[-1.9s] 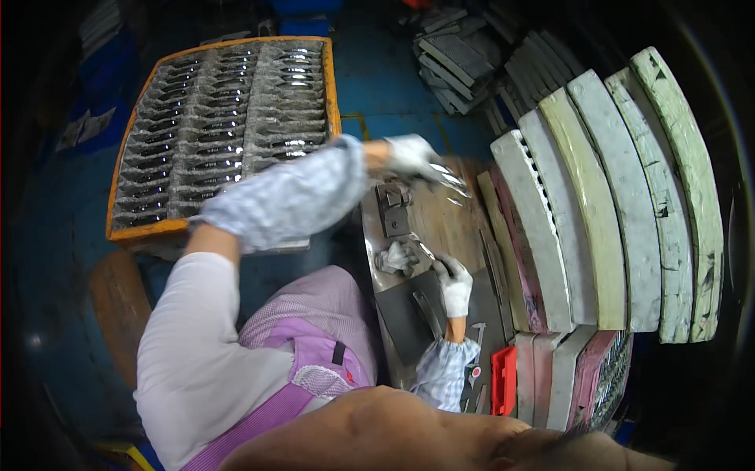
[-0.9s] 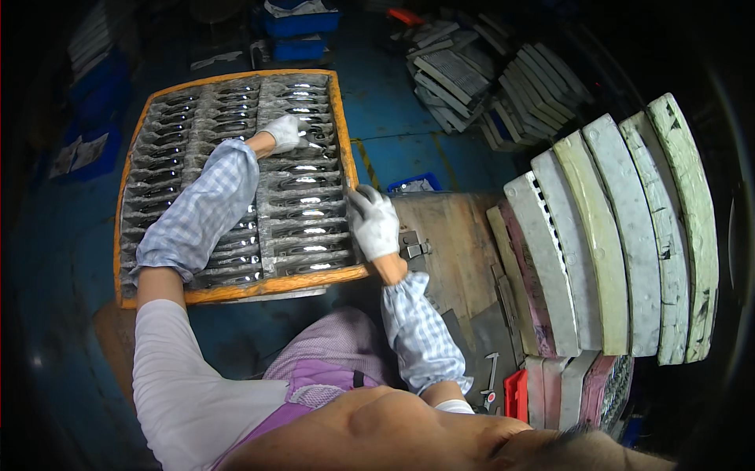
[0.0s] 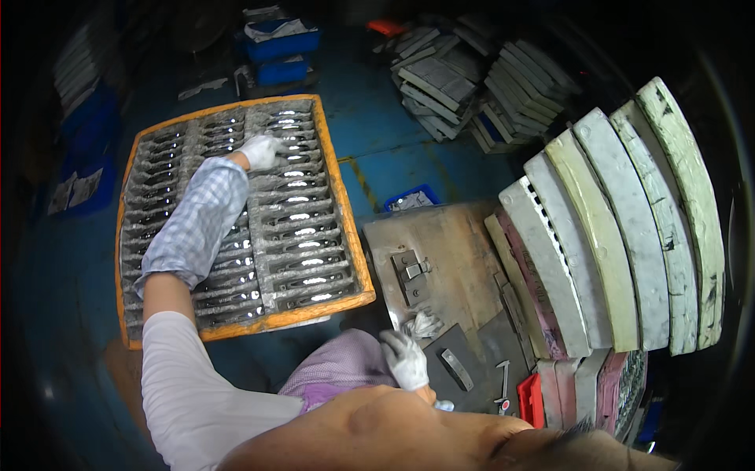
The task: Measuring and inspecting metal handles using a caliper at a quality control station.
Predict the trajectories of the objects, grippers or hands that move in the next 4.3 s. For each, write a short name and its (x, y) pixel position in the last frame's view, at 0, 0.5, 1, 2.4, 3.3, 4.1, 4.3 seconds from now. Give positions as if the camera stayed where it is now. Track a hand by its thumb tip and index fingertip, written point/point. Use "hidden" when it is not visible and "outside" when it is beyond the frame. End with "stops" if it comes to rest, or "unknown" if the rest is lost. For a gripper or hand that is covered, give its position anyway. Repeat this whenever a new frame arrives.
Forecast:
black rubber mallet: hidden hidden (486, 429) (468, 429) (489, 428) stops
chrome handle: hidden hidden hidden (437, 376) (456, 371) (464, 375) (453, 388)
left hand: (279, 166)/(289, 153) (282, 151)/(279, 143) (304, 143)/(308, 138) (437, 380)/(429, 376) (432, 369)/(448, 351) (448, 375)/(464, 359) (460, 378)/(460, 372)
right hand: (384, 347)/(384, 336) (397, 382)/(397, 372) (404, 396)/(405, 390) (471, 433)/(482, 422) (464, 387)/(470, 381) (493, 406)/(505, 398) (488, 409)/(502, 400)

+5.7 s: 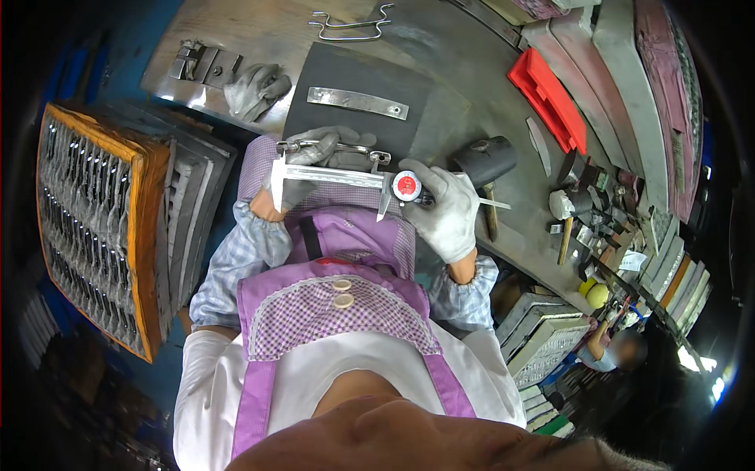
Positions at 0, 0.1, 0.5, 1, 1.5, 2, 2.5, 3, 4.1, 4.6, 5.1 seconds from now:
dial caliper: (375, 181) (376, 181) (376, 185) (378, 180) (561, 96) (553, 90) stops
black rubber mallet: (484, 162) (484, 162) (484, 162) (484, 162) (484, 162) (484, 162) (477, 164) (395, 160) (481, 157) stops
chrome handle: (334, 148) (335, 149) (337, 151) (340, 150) (320, 150) (318, 18) (276, 18) stops
chrome handle: (352, 25) (352, 25) (352, 25) (352, 25) (352, 25) (352, 25) (358, 10) (325, 129) (343, 102) (361, 105) (343, 43)
left hand: (331, 137)/(355, 138) (332, 137)/(357, 137) (334, 140)/(358, 143) (335, 136)/(359, 139) (329, 129)/(324, 139) (323, 38)/(315, 29) (344, 20)/(340, 17) (345, 127)/(332, 130) (310, 110)/(297, 80) (339, 124)/(325, 86) (339, 56)/(332, 43)
right hand: (409, 204)/(409, 167) (409, 203)/(409, 167) (408, 205)/(410, 171) (411, 200)/(413, 168) (563, 113)/(570, 103) (505, 143)/(521, 126) (470, 189)/(499, 179) (420, 189)/(422, 178) (363, 109)/(359, 98) (398, 122)/(403, 110) (407, 122)/(413, 108)

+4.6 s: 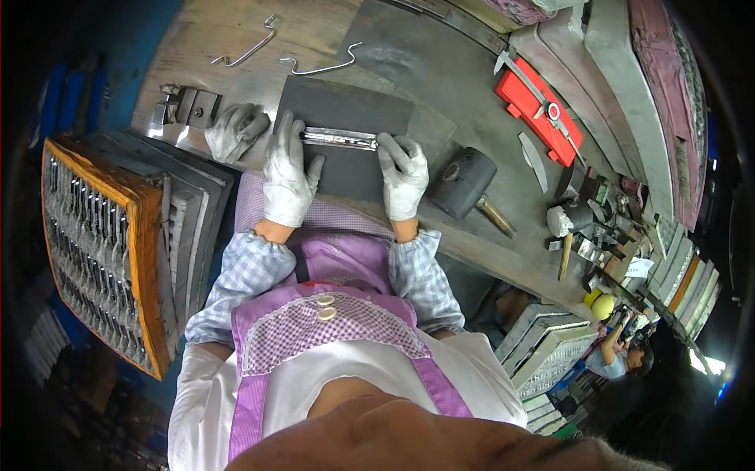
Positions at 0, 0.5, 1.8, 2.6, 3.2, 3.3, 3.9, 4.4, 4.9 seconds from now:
dial caliper: (544, 101) (544, 101) (544, 101) (544, 101) (541, 99) (539, 97) (389, 213) (366, 224) (355, 231)
chrome handle: (340, 138) (313, 77) (259, 67) stops
chrome handle: (323, 68) (323, 68) (321, 136) (340, 137) (314, 189) (317, 193) (333, 194) (321, 198) (315, 197)
left hand: (320, 157)/(300, 122) (312, 89)/(304, 76) (301, 153)/(296, 126) (315, 157)/(298, 122) (325, 170)/(327, 163) (318, 167)/(335, 171) (331, 190)/(358, 173) (323, 188)/(354, 182) (313, 185)/(340, 182)
right hand: (379, 151)/(383, 138) (389, 151)/(394, 135) (351, 146)/(352, 135) (382, 148)/(388, 134) (538, 126)/(560, 105) (535, 125)/(555, 105) (434, 227)/(436, 191) (408, 238)/(402, 204) (395, 243)/(392, 213)

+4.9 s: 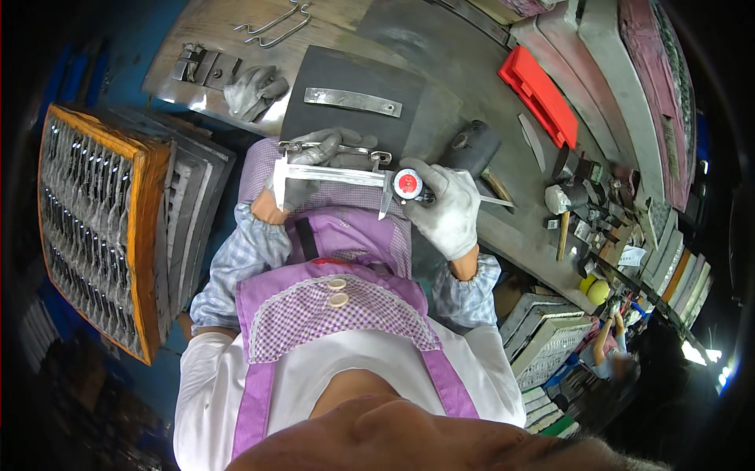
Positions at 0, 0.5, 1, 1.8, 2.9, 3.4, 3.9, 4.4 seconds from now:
dial caliper: (376, 179) (386, 171) (531, 79) stops
black rubber mallet: (471, 152) (471, 152) (471, 152) (471, 152) (471, 152) (455, 173) (479, 140) (479, 140)
chrome handle: (335, 150) (340, 145) (340, 137) (342, 101) (356, 102) (344, 132) (344, 138) (358, 104)
left hand: (334, 138)/(358, 139) (334, 131)/(355, 132) (342, 148)/(327, 143) (321, 122)/(317, 91) (342, 119)/(343, 91) (339, 130)/(330, 131) (344, 140)/(338, 125) (328, 123)/(321, 87)
right hand: (411, 199)/(410, 166) (419, 186)/(422, 156) (543, 94)/(553, 83) (371, 107)/(371, 95) (489, 160)/(498, 149) (419, 197)/(425, 172) (366, 154)/(367, 128) (390, 114)/(392, 101)

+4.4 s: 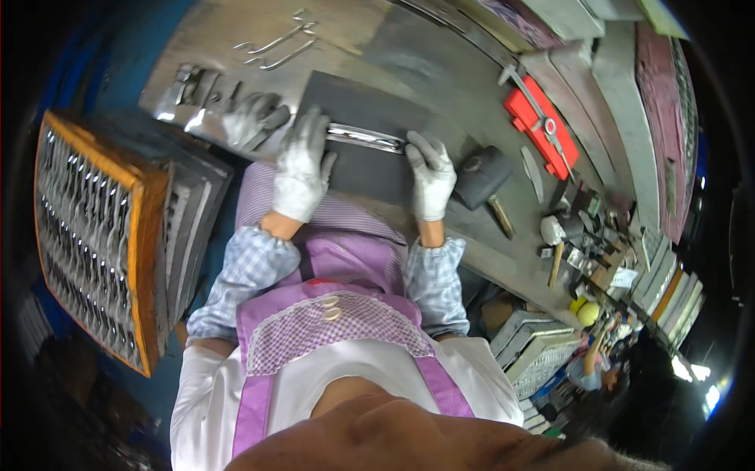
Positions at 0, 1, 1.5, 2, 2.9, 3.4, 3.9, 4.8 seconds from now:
dial caliper: (541, 115) (540, 123) (397, 208) (385, 219) (387, 223) (544, 123) (545, 115) (545, 115)
chrome handle: (365, 138) (345, 174) (358, 180) (353, 182) (345, 183) (337, 183) (364, 188) (362, 138)
left hand: (333, 155)/(328, 118) (336, 159)/(332, 157) (355, 172)/(374, 167) (351, 176)/(375, 175) (344, 173)/(365, 175) (349, 166)/(338, 166) (355, 197)/(360, 180) (334, 154)/(324, 118)
right hand: (397, 150)/(399, 136) (536, 140)/(556, 129) (428, 224)/(432, 191) (418, 231)/(421, 203) (410, 235)/(414, 208) (537, 139)/(551, 127) (384, 192)/(385, 165) (396, 154)/(403, 143)

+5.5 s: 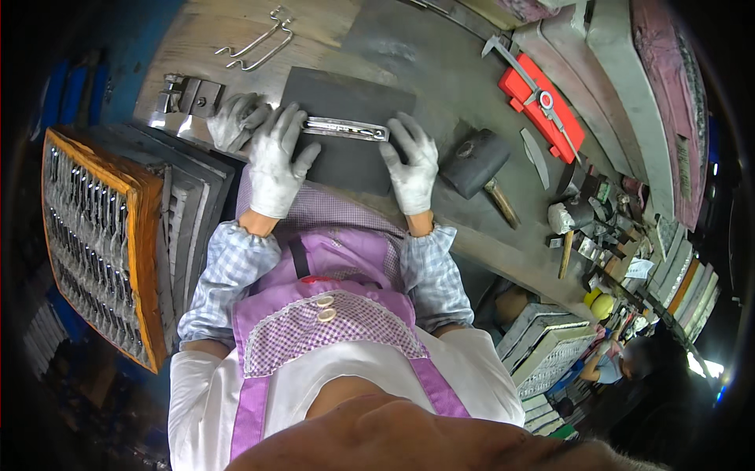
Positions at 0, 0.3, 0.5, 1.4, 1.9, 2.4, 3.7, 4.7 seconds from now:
black rubber mallet: (475, 164) (475, 164) (475, 164) (475, 164) (475, 164) (475, 164) (475, 164) (453, 143)
chrome handle: (269, 55) (269, 55) (265, 49) (213, 39) (128, 131) (49, 162) hidden hidden
chrome handle: (344, 128) (341, 117) (249, 31) hidden hidden hidden hidden hidden
chrome handle: hidden hidden hidden hidden hidden hidden (44, 140) (320, 161)
left hand: (313, 142)/(297, 106) (338, 119)/(322, 105) (264, 39)/(257, 40) (67, 161)/(69, 156) (64, 161)/(61, 151) (55, 163)/(57, 161) (47, 152)/(43, 153) (323, 157)/(311, 156)
right hand: (381, 146)/(391, 120) (358, 119)/(344, 94) (294, 56)/(292, 40) (248, 32)/(245, 26) (145, 116)/(142, 109) (118, 202)/(98, 185) (116, 199)/(109, 196) (438, 178)/(443, 171)

